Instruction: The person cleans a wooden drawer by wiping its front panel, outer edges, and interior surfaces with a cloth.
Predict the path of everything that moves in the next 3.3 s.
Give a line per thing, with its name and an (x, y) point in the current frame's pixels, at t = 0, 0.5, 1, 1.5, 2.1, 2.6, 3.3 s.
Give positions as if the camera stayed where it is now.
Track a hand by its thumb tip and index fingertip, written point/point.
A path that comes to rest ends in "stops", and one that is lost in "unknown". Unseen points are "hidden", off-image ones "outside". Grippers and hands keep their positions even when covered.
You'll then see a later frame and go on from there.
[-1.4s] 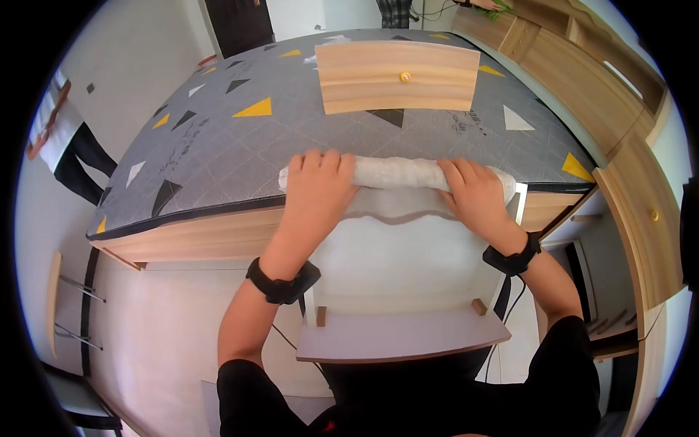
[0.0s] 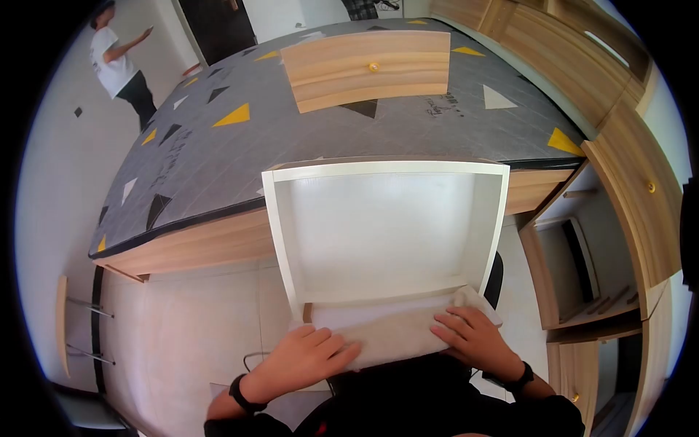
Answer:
off-white cleaning cloth: (393, 333) (366, 332) (410, 337) (379, 324) (315, 347) (310, 333) (255, 155)
white drawer with wooden front and yellow knob: (388, 246) (388, 246) (388, 246) (386, 242) (385, 244) (386, 245) (383, 157)
left hand: (335, 360)/(351, 349) (317, 358)/(325, 354) (374, 359)/(379, 354) (373, 338)/(371, 323) (270, 363)/(263, 343) (285, 327)/(276, 305) (229, 187)/(237, 177)
right hand: (444, 345)/(431, 326) (421, 335)/(405, 324) (438, 349)/(427, 345) (377, 355)/(375, 349) (444, 337)/(440, 334) (505, 303)/(502, 304) (529, 134)/(541, 123)

